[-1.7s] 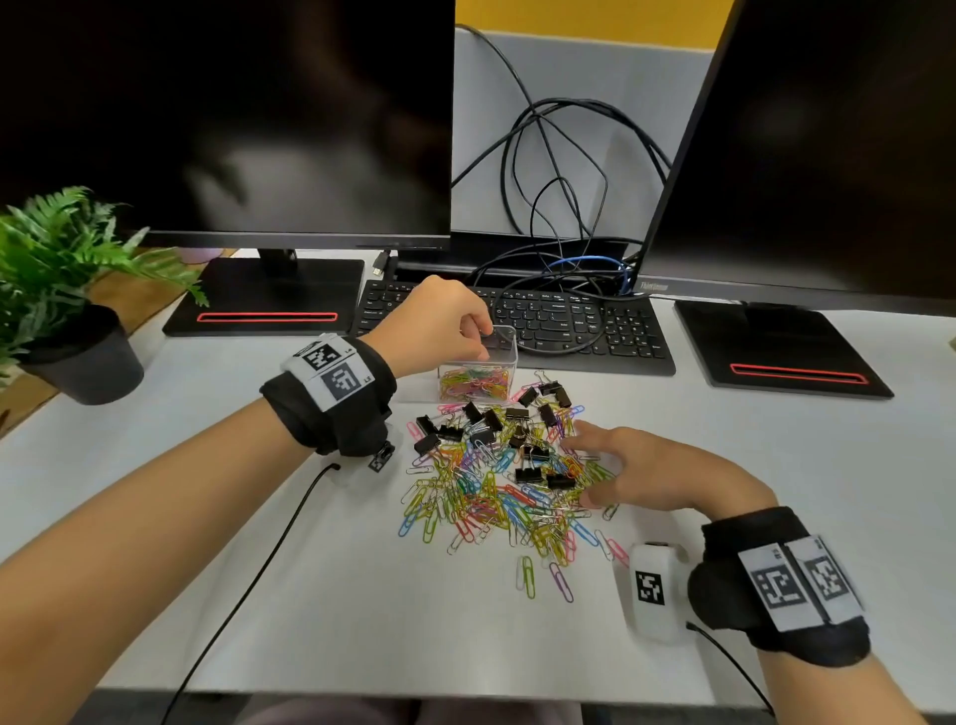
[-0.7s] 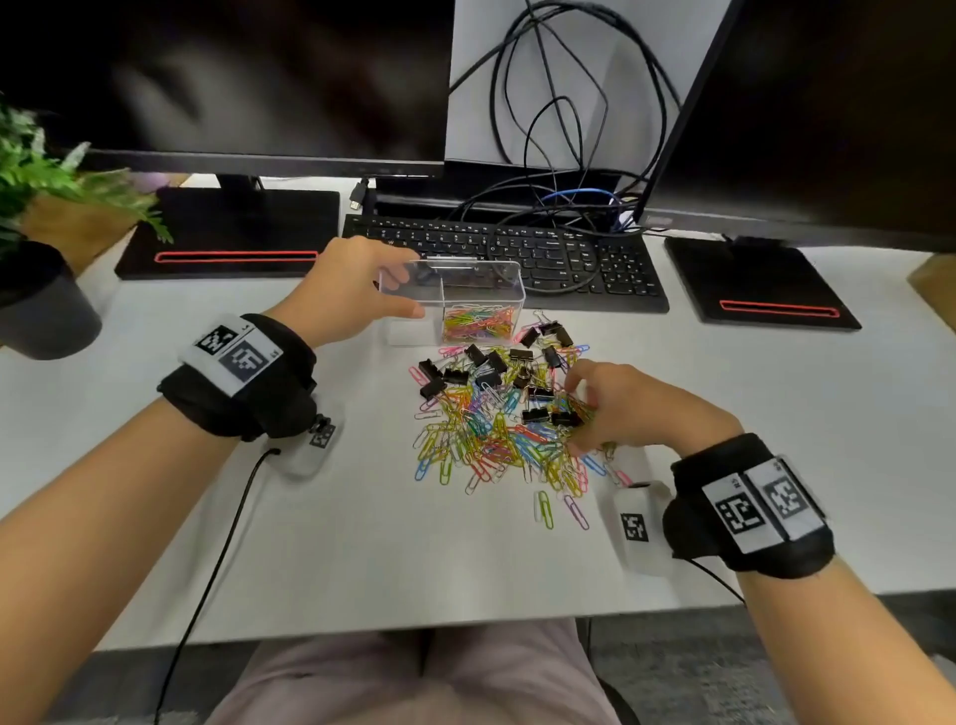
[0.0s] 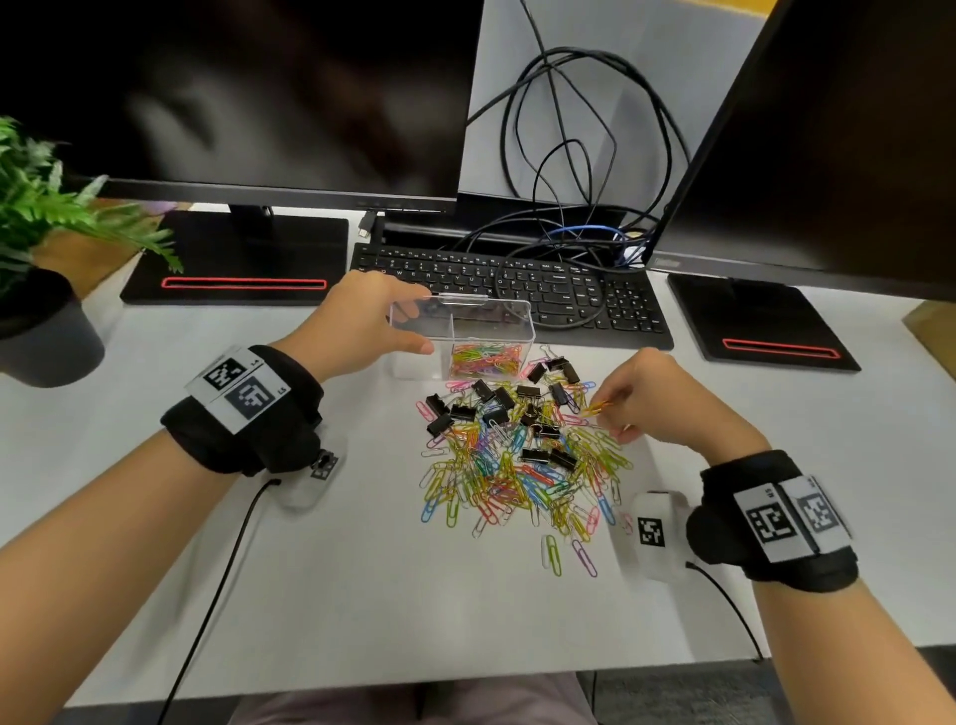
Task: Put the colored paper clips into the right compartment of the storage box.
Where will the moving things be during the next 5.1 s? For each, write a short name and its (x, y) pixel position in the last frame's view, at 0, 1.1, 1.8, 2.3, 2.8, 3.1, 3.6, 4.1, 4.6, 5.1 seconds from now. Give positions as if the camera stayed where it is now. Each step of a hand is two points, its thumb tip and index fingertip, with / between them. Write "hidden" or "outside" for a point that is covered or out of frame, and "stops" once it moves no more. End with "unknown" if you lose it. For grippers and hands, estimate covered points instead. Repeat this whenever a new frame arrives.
bunch of colored paper clips: hidden hidden hidden hidden hidden hidden (575, 445) (577, 426) (540, 300) (485, 354)
right hand: (603, 422)/(596, 414) (559, 344)/(547, 333) (613, 409)/(572, 373) (612, 452)/(607, 414) (555, 476)/(590, 444) (556, 458)/(591, 441) (564, 466)/(587, 438) (588, 437)/(586, 429) (550, 315)/(555, 313) (520, 307)/(500, 305)

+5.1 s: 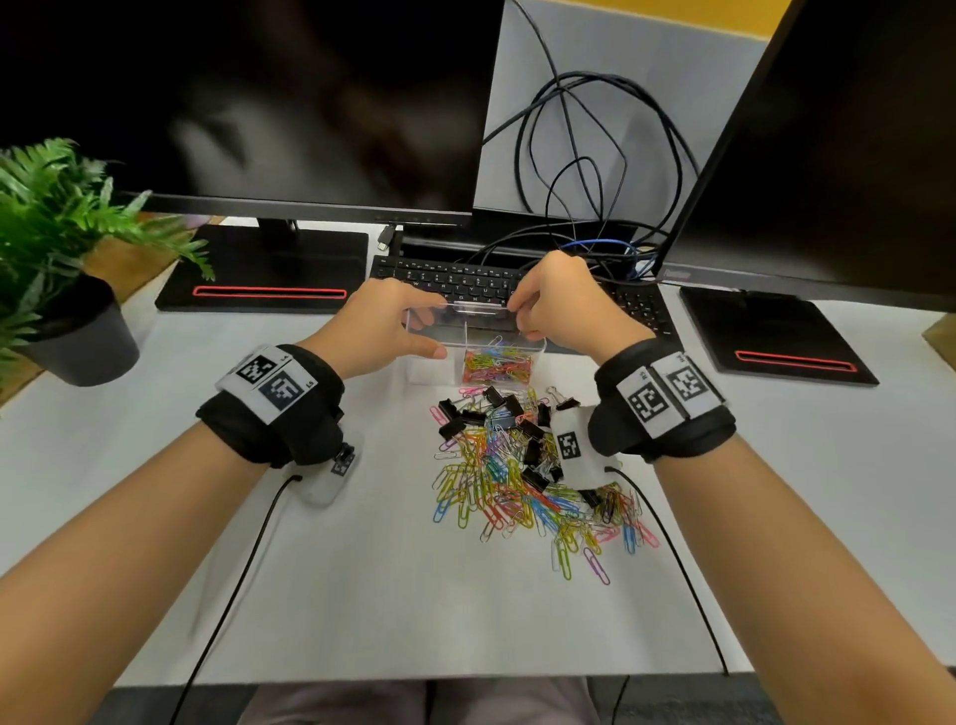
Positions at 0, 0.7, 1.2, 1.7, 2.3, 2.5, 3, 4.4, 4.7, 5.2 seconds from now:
bunch of colored paper clips: hidden hidden (486, 454) (491, 444) (514, 302) (503, 320) hidden hidden hidden hidden
bunch of colored paper clips: hidden hidden hidden hidden hidden hidden hidden (582, 461) (578, 468) (584, 413)
right hand: (532, 316)/(513, 314) (496, 470)/(457, 431) (496, 474)/(482, 446) (493, 445)/(485, 439) (518, 312)/(516, 302) (515, 320)/(510, 314) (556, 330)/(548, 315) (586, 488)/(576, 447) (586, 471)/(589, 459) (592, 412)/(595, 409)

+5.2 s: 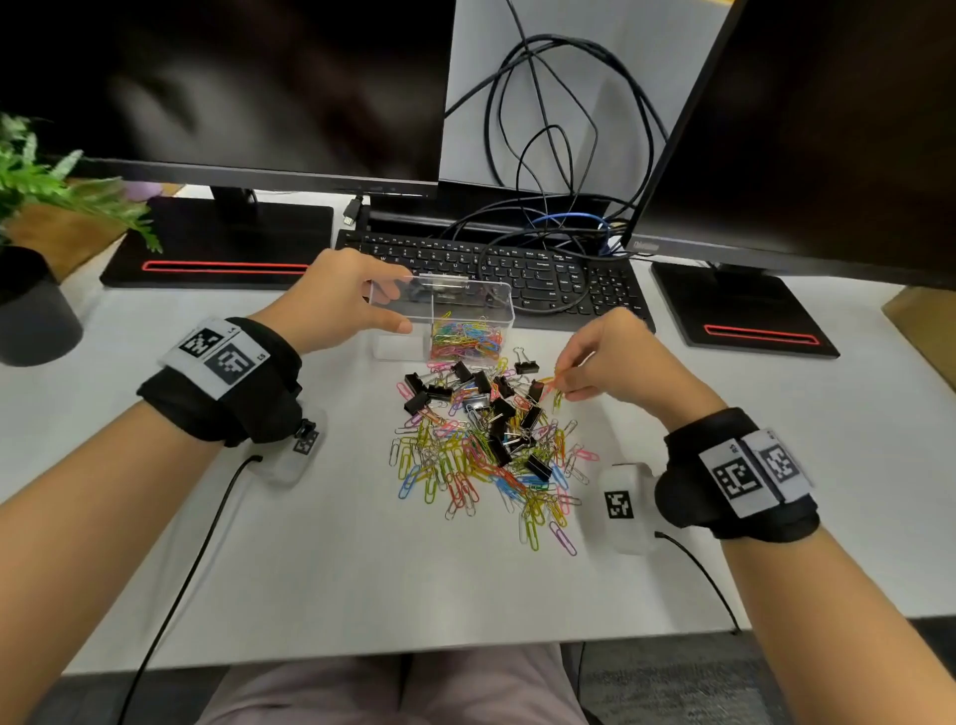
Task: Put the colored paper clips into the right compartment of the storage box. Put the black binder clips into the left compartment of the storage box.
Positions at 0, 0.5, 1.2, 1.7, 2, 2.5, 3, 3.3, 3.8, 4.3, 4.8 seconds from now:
bunch of colored paper clips: (553, 386) (481, 285) hidden hidden hidden hidden hidden hidden hidden hidden hidden
black binder clips: (526, 366) (526, 366) (526, 366) (536, 381) (538, 394) (545, 391) (546, 399) (552, 393) (475, 311) (435, 328) (399, 342)
right hand: (560, 385)/(563, 382) (492, 286)/(498, 281) (543, 298)/(526, 294) (549, 392)/(519, 381) (542, 409)/(528, 397) (545, 404)/(536, 398) (533, 425)/(540, 409) (541, 415)/(551, 400) (491, 316)/(480, 312) (419, 295)/(399, 306) (453, 282)/(432, 283)

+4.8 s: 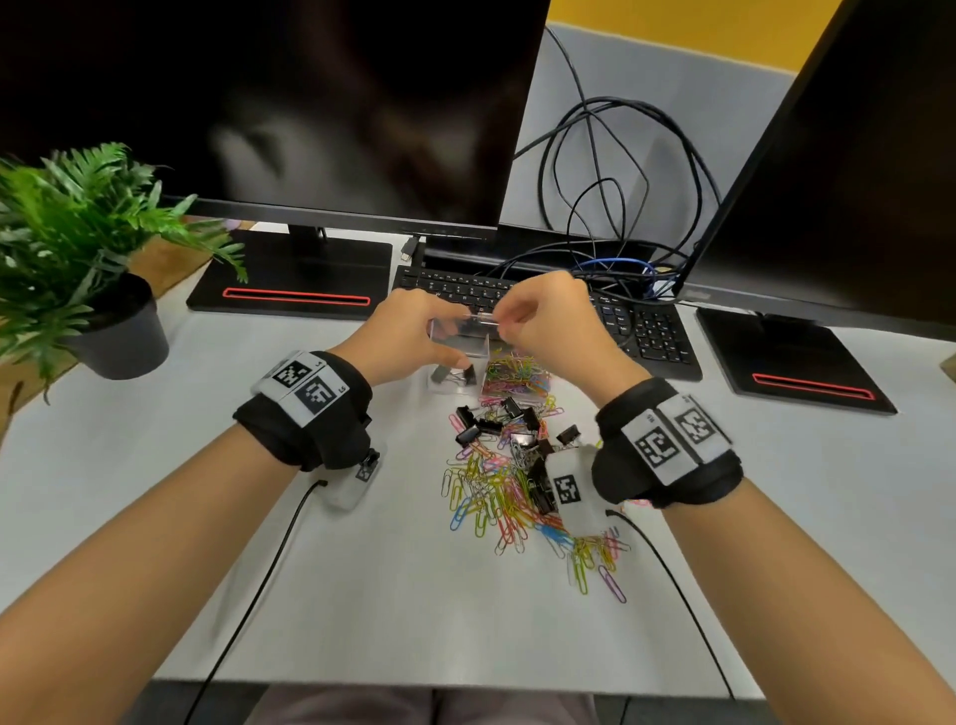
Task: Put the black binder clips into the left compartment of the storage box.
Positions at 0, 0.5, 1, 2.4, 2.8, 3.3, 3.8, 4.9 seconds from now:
bunch of colored paper clips: hidden hidden hidden (579, 461) (585, 438) (542, 334) hidden hidden
right hand: (512, 322)/(493, 322) (595, 477)/(584, 428) (582, 503)/(574, 455) (589, 483)/(571, 459) (597, 441)/(591, 439) (557, 333)/(551, 332) (563, 327)/(559, 332) (566, 433)/(568, 424)

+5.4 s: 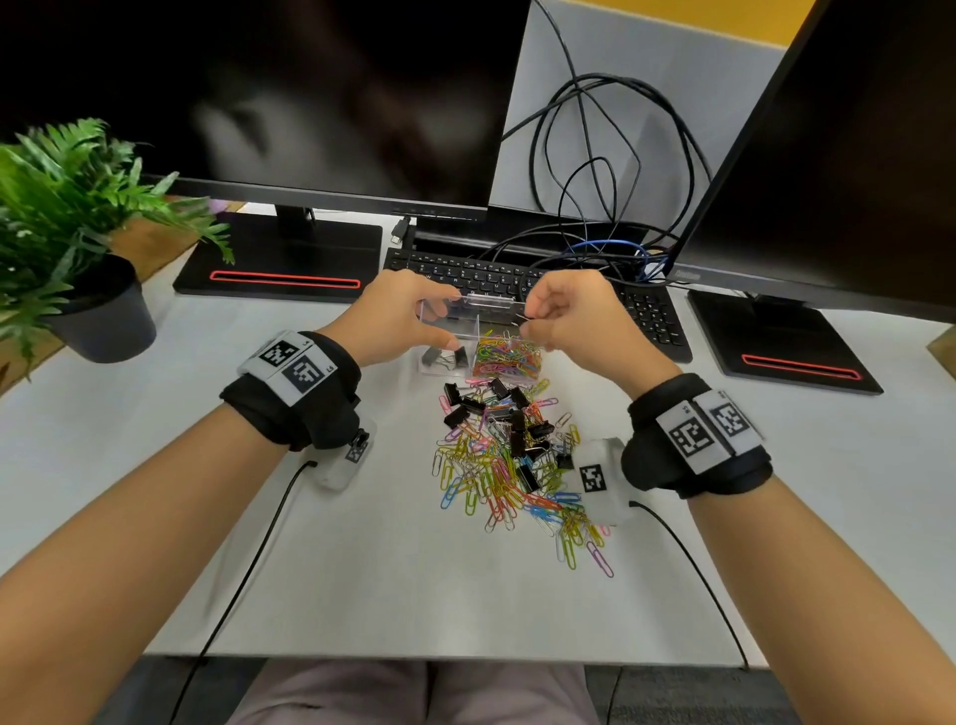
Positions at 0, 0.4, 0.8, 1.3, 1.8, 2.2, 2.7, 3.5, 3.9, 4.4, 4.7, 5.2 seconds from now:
black binder clip: (526, 318) (454, 308) hidden hidden hidden hidden hidden hidden hidden hidden hidden hidden
black binder clip: hidden hidden (518, 420) (516, 417) (527, 415) (512, 352) (452, 314) hidden hidden hidden hidden hidden
black binder clips: hidden hidden hidden hidden hidden (552, 430) (550, 431) (547, 432) (550, 426) (576, 451) (572, 452) (581, 445)
right hand: (525, 332)/(530, 319) (465, 314)/(464, 313) (483, 323)/(488, 321) (513, 436)/(508, 407) (526, 418)/(520, 412) (511, 350)/(503, 349) (461, 314)/(453, 307) (544, 444)/(540, 426) (543, 442)/(540, 418) (579, 469)/(567, 449) (576, 473)/(569, 447) (593, 462)/(580, 446)

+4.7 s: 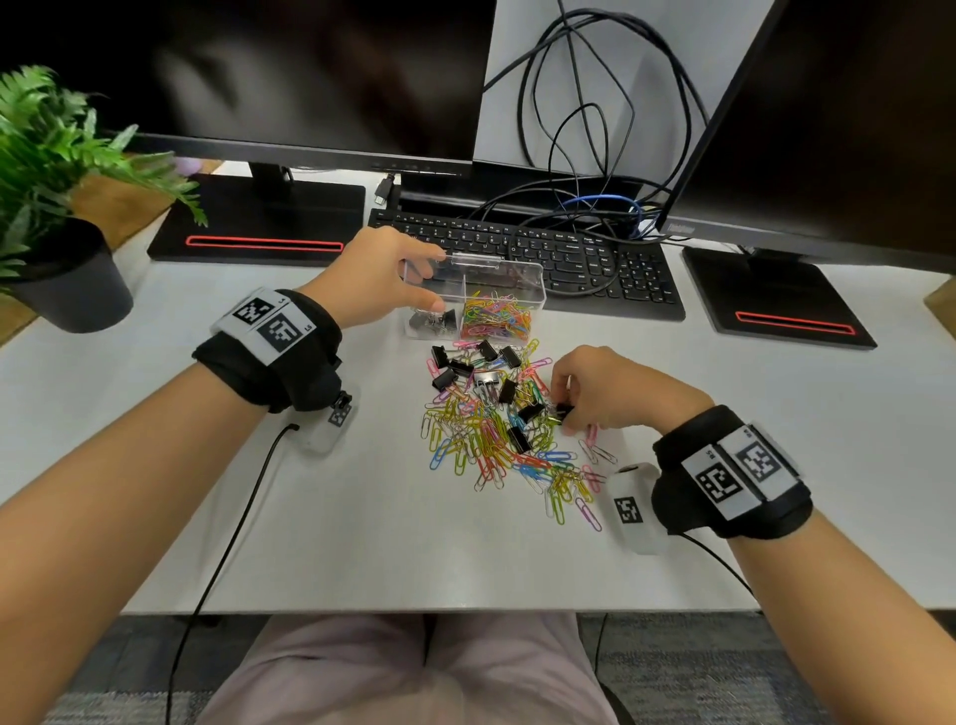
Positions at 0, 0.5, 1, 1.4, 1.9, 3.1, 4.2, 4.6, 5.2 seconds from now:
black binder clips: (562, 411) (571, 403) (569, 394) (532, 323) (437, 273) hidden hidden hidden hidden
bunch of colored paper clips: hidden hidden hidden hidden hidden hidden (538, 396) (547, 362) (510, 282)
right hand: (566, 431)/(559, 407) (583, 420)/(569, 405) (573, 414)/(566, 398) (534, 327)/(533, 317) (445, 266)/(440, 257) (547, 450)/(538, 390) (550, 399)/(542, 400) (556, 359)/(553, 354) (511, 271)/(513, 267)

